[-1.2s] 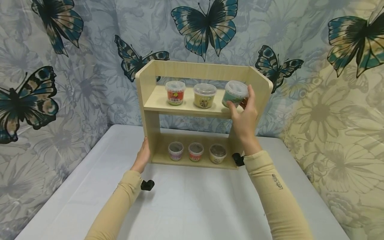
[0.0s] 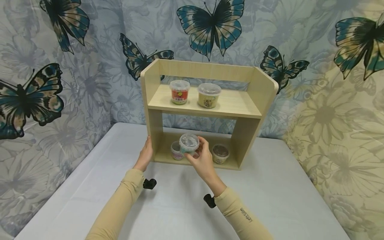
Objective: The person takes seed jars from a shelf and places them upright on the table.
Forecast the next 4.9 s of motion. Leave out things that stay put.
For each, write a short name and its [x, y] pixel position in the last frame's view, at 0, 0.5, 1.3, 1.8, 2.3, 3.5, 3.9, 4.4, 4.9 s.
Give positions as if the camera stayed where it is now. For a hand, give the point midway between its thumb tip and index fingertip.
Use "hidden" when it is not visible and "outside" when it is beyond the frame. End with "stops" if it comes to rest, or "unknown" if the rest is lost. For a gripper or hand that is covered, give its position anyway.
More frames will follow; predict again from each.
seed jar with green label: [189, 145] [178, 155] [173, 166] [173, 166] [172, 166] [173, 169] stops
right hand: [196, 145] [185, 156] [180, 164] [179, 166] [178, 167] [179, 170] [185, 159] [189, 125] [219, 90]

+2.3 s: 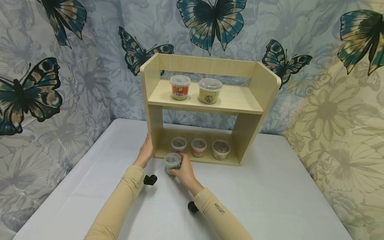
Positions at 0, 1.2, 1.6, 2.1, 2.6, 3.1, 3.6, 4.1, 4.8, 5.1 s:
wide seed jar with yellow label: [210, 91] [210, 91] [210, 91] [210, 91] [210, 91] [210, 91] [210, 91] [211, 91] [213, 90] [219, 90]
right hand: [179, 163] [180, 166] [185, 156] [189, 122] [220, 86] [228, 84] [221, 87] [218, 88] [221, 86] [227, 86]

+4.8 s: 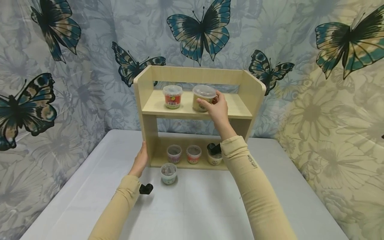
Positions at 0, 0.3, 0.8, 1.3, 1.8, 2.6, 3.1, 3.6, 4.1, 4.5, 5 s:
wide seed jar with yellow label: [204, 97] [209, 97] [214, 101] [211, 118] [207, 139] [198, 158] [194, 165] [191, 169] [191, 170] stops
right hand: [211, 94] [216, 93] [223, 99] [220, 119] [215, 138] [205, 157] [202, 163] [199, 167] [198, 169] [198, 170] [197, 172]

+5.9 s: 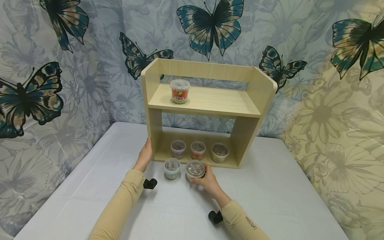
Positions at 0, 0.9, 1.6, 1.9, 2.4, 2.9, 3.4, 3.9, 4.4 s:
right hand: [201, 172] [204, 159] [204, 125] [203, 114] [198, 96] [195, 90] [191, 89] [188, 89] [187, 90]

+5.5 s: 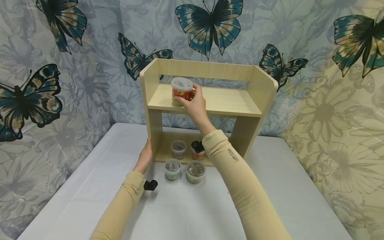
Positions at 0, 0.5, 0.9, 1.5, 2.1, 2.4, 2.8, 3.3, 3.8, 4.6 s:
seed jar with red label: [182, 90] [184, 101] [192, 118] [204, 140] [216, 154] [216, 160] [216, 165] [216, 170] [217, 172] [219, 174]
right hand: [187, 89] [189, 102] [198, 119] [210, 141] [221, 155] [223, 161] [222, 167] [223, 171] [224, 172] [224, 175]

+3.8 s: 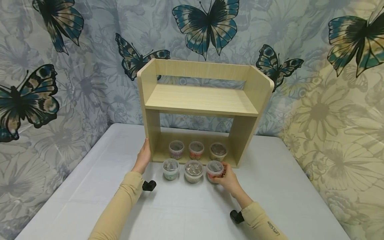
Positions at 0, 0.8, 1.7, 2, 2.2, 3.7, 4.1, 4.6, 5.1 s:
right hand: [221, 172] [222, 174] [226, 173] [231, 169] [234, 163] [230, 144] [230, 147] [228, 150] [226, 150]

